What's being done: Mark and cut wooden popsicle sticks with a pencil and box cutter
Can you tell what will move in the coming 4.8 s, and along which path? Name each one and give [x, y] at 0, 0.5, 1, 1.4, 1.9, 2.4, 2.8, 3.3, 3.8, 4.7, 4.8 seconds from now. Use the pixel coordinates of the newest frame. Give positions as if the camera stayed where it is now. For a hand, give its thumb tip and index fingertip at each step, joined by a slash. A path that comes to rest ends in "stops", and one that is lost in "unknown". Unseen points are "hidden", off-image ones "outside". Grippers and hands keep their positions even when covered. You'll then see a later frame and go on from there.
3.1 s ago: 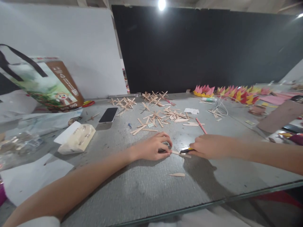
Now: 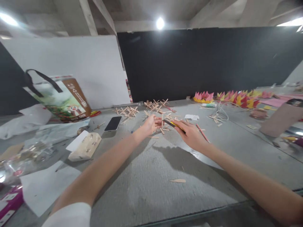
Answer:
yellow and black box cutter: [173, 125] [176, 126] [176, 128] [177, 128] [177, 128] [175, 130] [175, 130] [174, 132] [176, 129] [175, 132] [175, 132]
wooden popsicle stick: [162, 122] [167, 122] [167, 125] [169, 125] [169, 126] [166, 127] stops
left hand: [157, 115]/[161, 118] [168, 123]/[167, 116] [168, 130]/[169, 119] [168, 136]/[170, 119] [170, 134]/[171, 120] [171, 127]/[168, 121] [171, 127]/[166, 119] [170, 127]/[167, 120] [169, 131]/[168, 122] stops
right hand: [177, 127]/[171, 122] [177, 128]/[171, 121] [177, 130]/[172, 124] [179, 131]/[174, 124] [180, 131]/[175, 125] [177, 133]/[172, 129] [177, 133]/[171, 125] [177, 135]/[170, 129] [179, 131]/[171, 129] [177, 134]/[170, 131] [177, 134]/[170, 130]

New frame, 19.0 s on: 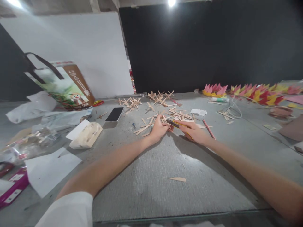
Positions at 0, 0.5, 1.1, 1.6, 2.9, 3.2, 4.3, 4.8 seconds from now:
yellow and black box cutter: [179, 127] [180, 128] [181, 127] [183, 123] [183, 123] [182, 126] [182, 122] [190, 118]
wooden popsicle stick: [165, 120] [166, 120] [167, 120] [168, 116] [168, 117] [167, 120] hidden [176, 114]
left hand: [172, 126]/[167, 116] [172, 126]/[167, 117] [173, 126]/[168, 115] [176, 121]/[169, 110] [175, 122]/[169, 112] [173, 126]/[168, 114] unknown
right hand: [178, 126]/[172, 122] [178, 126]/[172, 123] [179, 126]/[174, 122] [185, 124]/[177, 118] [185, 124]/[177, 118] [182, 126]/[175, 122] [183, 121]/[175, 122] [187, 120]/[181, 119]

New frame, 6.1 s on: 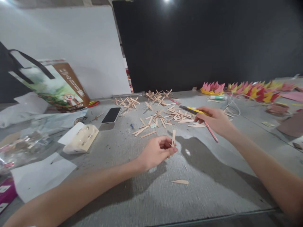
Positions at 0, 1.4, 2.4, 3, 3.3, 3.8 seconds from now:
yellow and black box cutter: hidden [172, 137] [174, 132] [180, 135] stops
wooden popsicle stick: [174, 139] [171, 145] [169, 140] [163, 135] [164, 136] [166, 137]
left hand: [181, 150]/[174, 149] [176, 148]/[173, 143] [178, 148]/[174, 138] [173, 141]/[170, 138] [174, 143]/[164, 128] [175, 145]/[166, 131]

